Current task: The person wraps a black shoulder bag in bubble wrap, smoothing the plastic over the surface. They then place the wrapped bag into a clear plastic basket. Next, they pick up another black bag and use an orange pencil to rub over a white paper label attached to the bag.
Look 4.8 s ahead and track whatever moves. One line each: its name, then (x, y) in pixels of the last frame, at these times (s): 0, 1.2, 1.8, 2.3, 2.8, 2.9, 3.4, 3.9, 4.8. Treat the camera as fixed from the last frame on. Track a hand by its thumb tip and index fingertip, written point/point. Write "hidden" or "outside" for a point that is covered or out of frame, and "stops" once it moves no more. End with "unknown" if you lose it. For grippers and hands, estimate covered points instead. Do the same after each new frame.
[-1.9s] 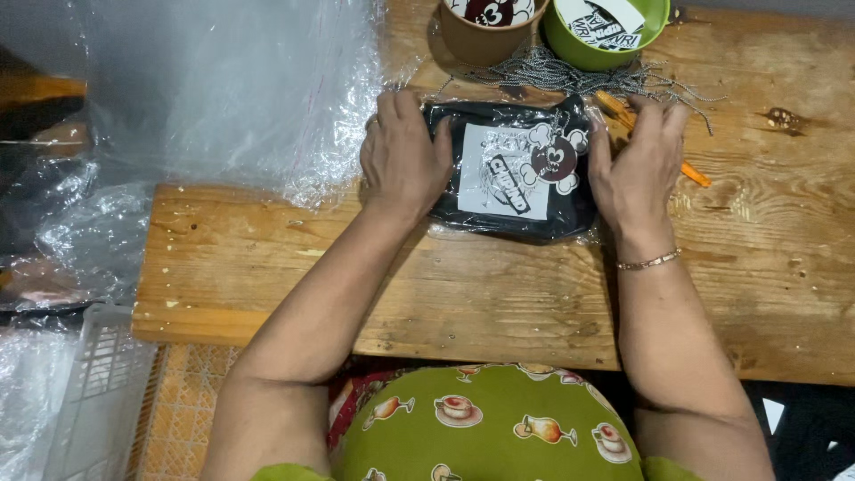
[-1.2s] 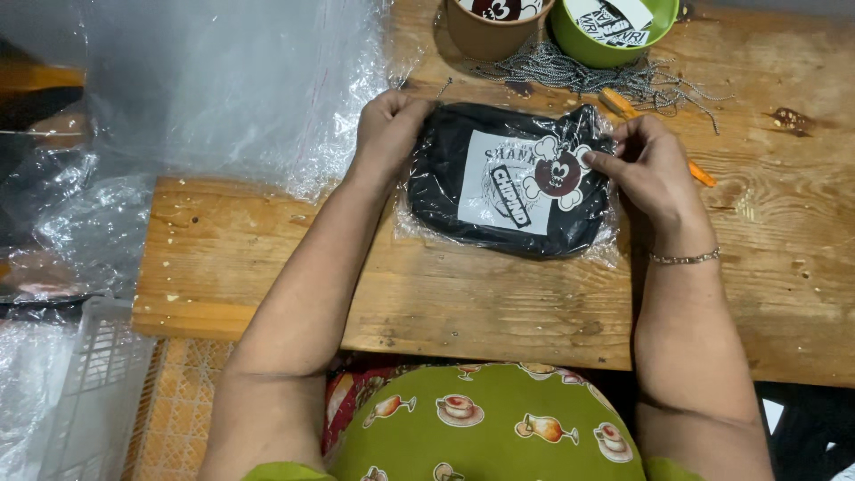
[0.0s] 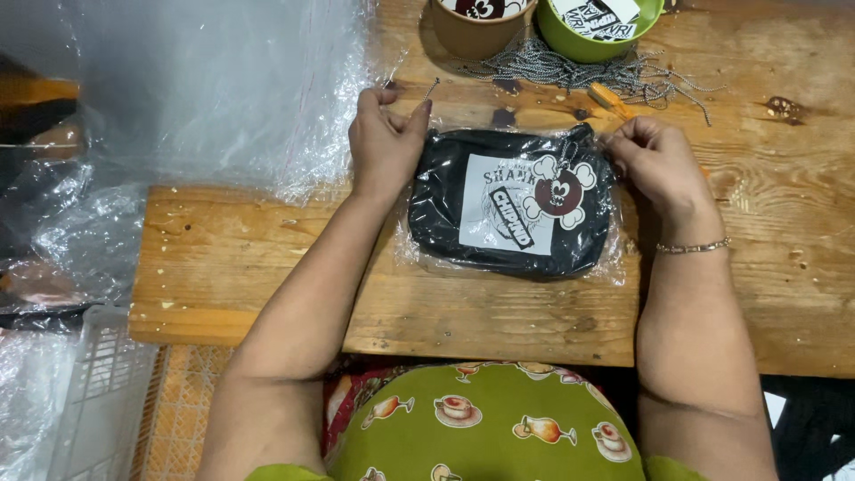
black pouch with skull tag in clear plastic bag: (512, 202) (510, 190) (507, 184) (495, 171) (495, 168) (496, 167) (474, 159) (476, 152) (471, 144)
left hand: (425, 107)/(399, 100) (443, 125)/(404, 93) (454, 132)/(418, 95) (442, 121)/(424, 93) (435, 117)/(364, 70) (468, 122)/(385, 64) (518, 214)/(538, 153) (552, 205)/(549, 154) (533, 165)/(525, 140)
right hand: (603, 139)/(613, 150) (613, 127)/(609, 151) (627, 131)/(628, 134) (590, 160)/(588, 158) (612, 146)/(609, 137) (605, 145)/(602, 130) (597, 165)/(581, 117) (588, 158)/(584, 168) (571, 169)/(564, 168)

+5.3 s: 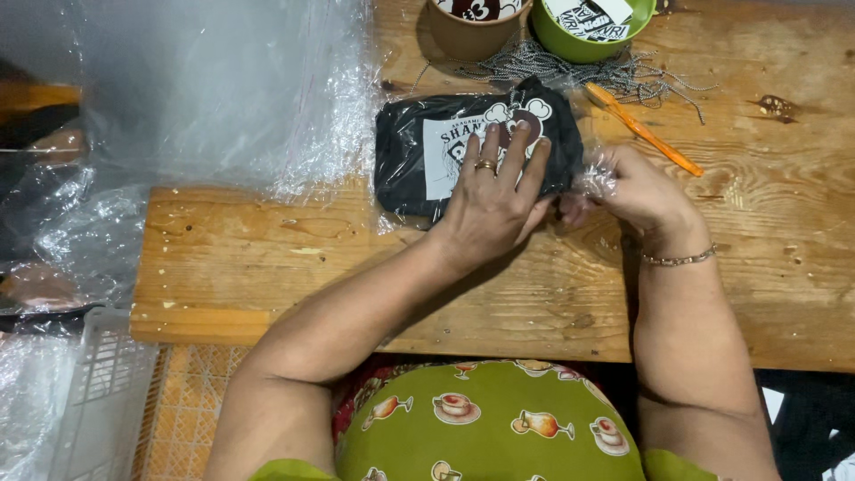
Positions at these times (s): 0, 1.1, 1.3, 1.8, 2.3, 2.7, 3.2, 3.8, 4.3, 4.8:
black pouch with skull tag in clear plastic bag: (477, 152) (483, 168) (483, 168) (482, 166) (483, 166) (482, 166) (484, 166) (494, 194) (500, 206) (505, 206)
left hand: (553, 197)/(546, 142) (509, 153)/(505, 117) (497, 152)/(477, 94) (495, 156)/(469, 98) (495, 160)/(469, 103) (493, 162)/(471, 102) (492, 162)/(465, 110) (455, 144)/(427, 97) (436, 107)/(424, 100) (430, 107)/(420, 114)
right hand: (560, 187)/(562, 199) (550, 149)/(566, 117) (501, 175)/(522, 122) (497, 181)/(520, 125) (497, 161)/(523, 121) (477, 171)/(492, 123) (484, 165)/(511, 119) (548, 172)/(556, 136) (566, 182)/(568, 155) (566, 181)/(570, 153)

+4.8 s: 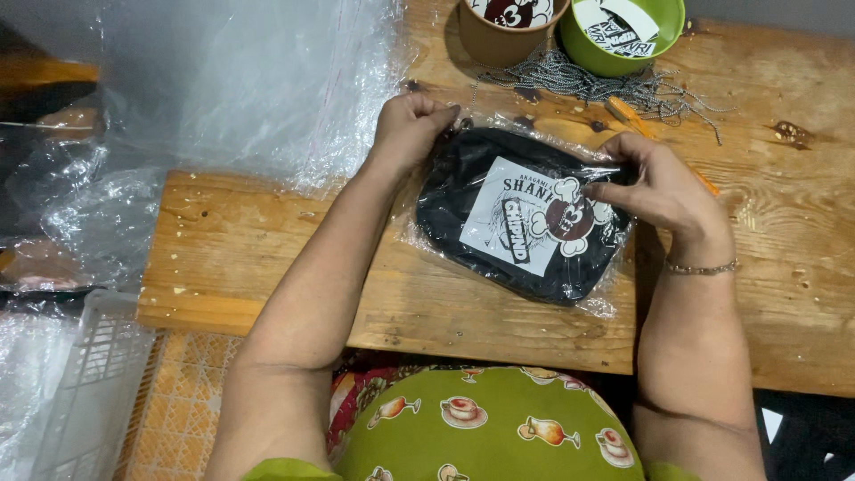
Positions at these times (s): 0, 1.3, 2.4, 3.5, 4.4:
black pouch with skull tag in clear plastic bag: (524, 214) (540, 230) (540, 235) (531, 215) (528, 217)
left hand: (456, 110)/(447, 116) (490, 140)/(495, 119) (477, 130)/(474, 154) (448, 109)/(446, 146) (549, 223)/(538, 165)
right hand: (587, 193)/(592, 165) (541, 195)/(552, 166) (545, 186)/(570, 176) (566, 174)/(585, 151) (534, 237)/(572, 181)

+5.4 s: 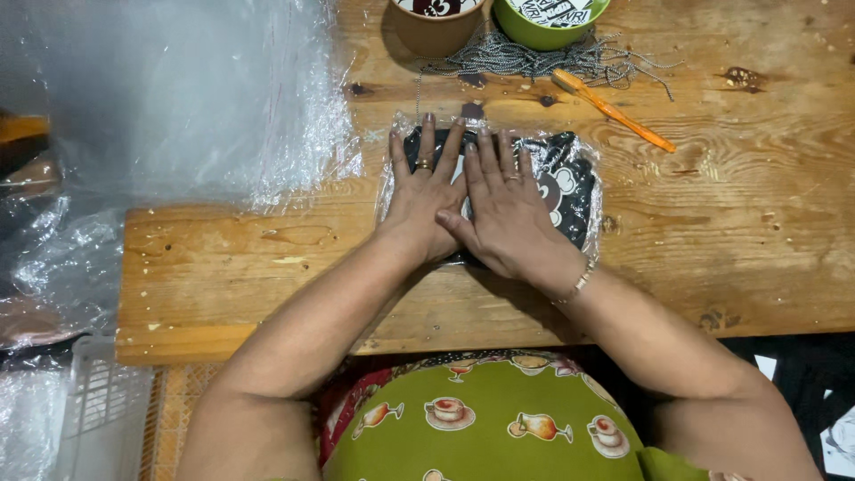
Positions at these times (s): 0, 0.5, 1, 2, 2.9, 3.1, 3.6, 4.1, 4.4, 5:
black pouch with skull tag in clear plastic bag: (488, 196) (488, 201) (487, 201) (488, 200) (492, 204) (499, 211) (507, 231) (503, 170) (506, 205) (500, 214)
left hand: (486, 215)/(482, 151) (505, 219)/(485, 151) (504, 216)/(484, 150) (548, 222)/(536, 164) (498, 185)/(489, 120) (496, 192)/(475, 149) (527, 184)/(510, 170) (464, 147)/(468, 127) (418, 101)/(468, 120) (463, 92)/(464, 107)
right hand: (434, 222)/(469, 153) (553, 206)/(604, 155) (505, 227)/(547, 159) (528, 238)/(558, 161) (520, 236)/(567, 155) (547, 233)/(609, 159) (544, 188)/(560, 131) (577, 168)/(564, 111) (555, 192)/(554, 178) (526, 169)/(513, 138)

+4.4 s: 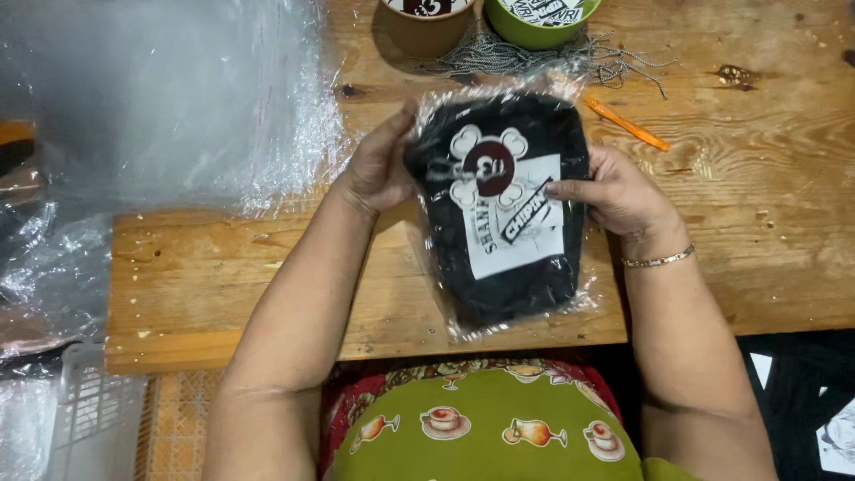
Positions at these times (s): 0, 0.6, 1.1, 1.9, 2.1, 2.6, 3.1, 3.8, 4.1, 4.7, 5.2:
black pouch with skull tag in clear plastic bag: (501, 207) (495, 217) (473, 215) (471, 231) (470, 236) (467, 236) (466, 239) (466, 237) (471, 238) (478, 205) (477, 194)
left hand: (411, 104)/(462, 122) (456, 94)/(457, 110) (433, 83)/(435, 101) (449, 107)/(445, 120) (450, 107)/(444, 122) (444, 124)/(435, 123) (445, 140)/(437, 139) (462, 111)/(461, 105) (465, 138)/(461, 111) (428, 88)/(437, 82) (406, 90)/(405, 59)
right hand: (550, 194)/(549, 180) (521, 171)/(507, 140) (489, 157)/(481, 123) (457, 144)/(459, 114) (458, 148)/(456, 143) (467, 146)/(459, 136) (455, 152)/(451, 160) (436, 169)/(448, 110) (461, 173)/(477, 92) (522, 158)/(525, 158) (544, 152)/(543, 154)

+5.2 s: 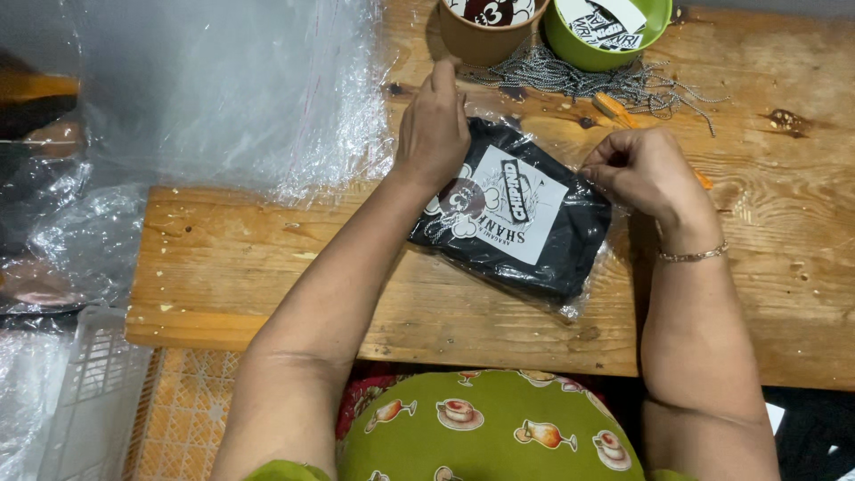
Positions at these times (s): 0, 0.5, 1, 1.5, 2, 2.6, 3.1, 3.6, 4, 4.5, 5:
black pouch with skull tag in clear plastic bag: (512, 208) (511, 209) (505, 209) (503, 203) (512, 197) (516, 197) (516, 199) (519, 198) stops
left hand: (455, 95)/(459, 65) (475, 114)/(465, 101) (541, 169)/(524, 116) (618, 257)/(600, 189) (625, 240)/(611, 163) (616, 285)/(576, 203) (580, 304)/(590, 211) (541, 282)/(598, 226) (544, 251)/(563, 262) (587, 300)/(577, 261) (615, 302)/(604, 204)
right hand: (585, 175)/(584, 176) (616, 189)/(604, 189) (608, 170)/(607, 154) (626, 177)/(630, 197) (641, 163)/(638, 163) (603, 220)/(616, 204) (619, 215)/(617, 174) (613, 215)/(609, 196) (611, 222)/(607, 185) (656, 174)/(636, 183) (669, 173)/(642, 182)

